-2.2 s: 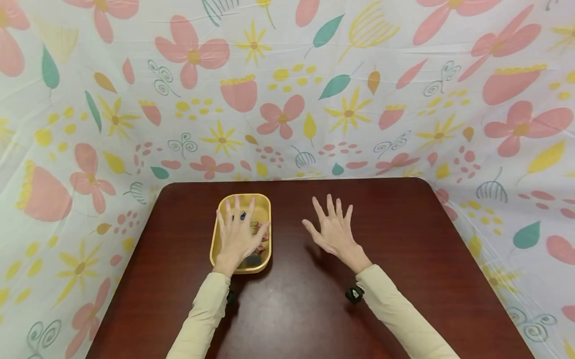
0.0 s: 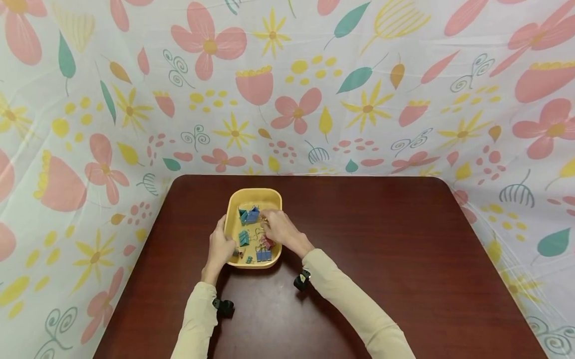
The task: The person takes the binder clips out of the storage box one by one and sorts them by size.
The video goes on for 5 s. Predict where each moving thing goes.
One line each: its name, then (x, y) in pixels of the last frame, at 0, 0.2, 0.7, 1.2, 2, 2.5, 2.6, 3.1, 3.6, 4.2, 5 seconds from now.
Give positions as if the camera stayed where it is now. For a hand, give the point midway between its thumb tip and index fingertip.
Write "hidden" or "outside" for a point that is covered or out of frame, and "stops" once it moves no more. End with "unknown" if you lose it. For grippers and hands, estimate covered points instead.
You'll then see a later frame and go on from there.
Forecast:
large pink binder clip: hidden hidden (267, 230) (265, 228) (296, 206) (309, 217) stops
right hand: (269, 220) (271, 222) (271, 223) (272, 217) (306, 190) (318, 201) (319, 203) (316, 205) (315, 205) (302, 197) (264, 231)

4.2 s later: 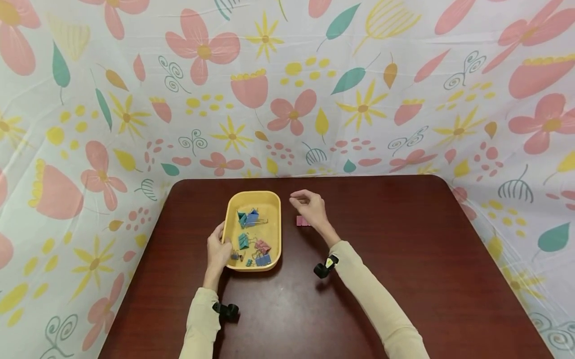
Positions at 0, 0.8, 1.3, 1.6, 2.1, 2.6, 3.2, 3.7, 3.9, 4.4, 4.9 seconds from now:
medium pink binder clip: (262, 246) (262, 246) (262, 246) (260, 247) (260, 245) (259, 242) (261, 226) (274, 222) (280, 220) (295, 224) (303, 240)
right hand: (300, 198) (263, 233) (261, 244) (262, 248) (264, 249) (262, 238) (268, 219) (282, 211) (288, 209) (305, 213) (313, 228)

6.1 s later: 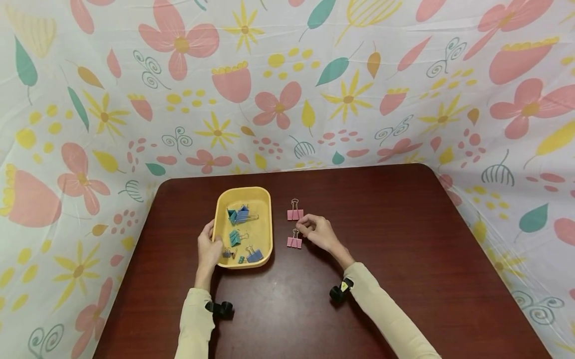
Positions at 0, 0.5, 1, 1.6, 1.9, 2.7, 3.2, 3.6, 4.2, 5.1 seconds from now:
small pink binder clip: (233, 255) (233, 255) (233, 255) (233, 255) (233, 255) (232, 256) (232, 247) (238, 229) (264, 214) (286, 229)
right hand: (306, 226) (293, 207) (261, 205) (237, 234) (236, 245) (242, 251) (244, 242) (248, 227) (272, 211) (294, 225)

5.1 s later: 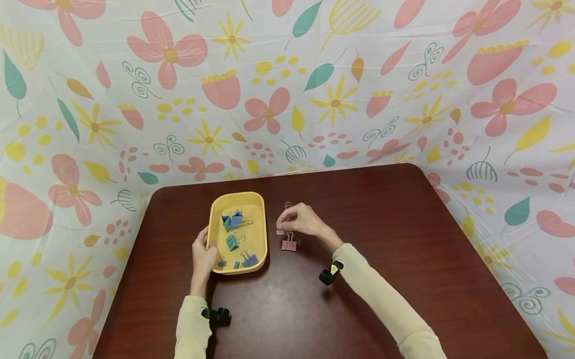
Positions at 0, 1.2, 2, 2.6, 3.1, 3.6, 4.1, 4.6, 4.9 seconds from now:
small pink binder clip: (279, 231) (287, 271) stops
right hand: (288, 227) (295, 266) (295, 248) (274, 218) (257, 213) (251, 214) (259, 219) (262, 221) (256, 219)

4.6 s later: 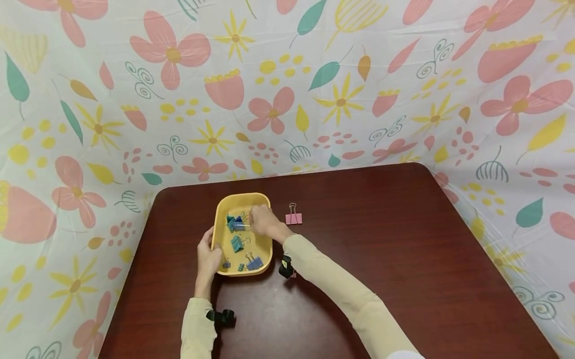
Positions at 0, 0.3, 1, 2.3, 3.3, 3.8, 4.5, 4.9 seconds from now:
large blue binder clip: (238, 224) (244, 227) (252, 215) (308, 212) (319, 215) stops
right hand: (266, 222) (260, 220) (263, 200) (316, 194) (326, 200) (324, 193) (282, 188) (265, 196)

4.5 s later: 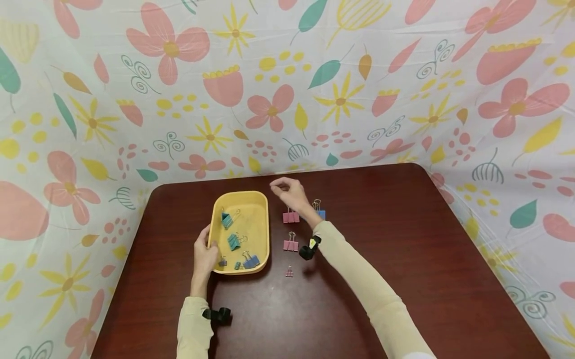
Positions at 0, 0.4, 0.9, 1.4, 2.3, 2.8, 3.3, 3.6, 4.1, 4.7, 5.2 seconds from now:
large teal binder clip: (227, 220) (227, 220) (227, 220) (227, 220) (231, 231) (238, 217) (260, 206) (279, 202) (306, 201) (333, 205) (345, 213)
right hand: (280, 187) (263, 195) (248, 201) (243, 210) (240, 217) (246, 201) (267, 189) (287, 185) (315, 185) (343, 189) (356, 197)

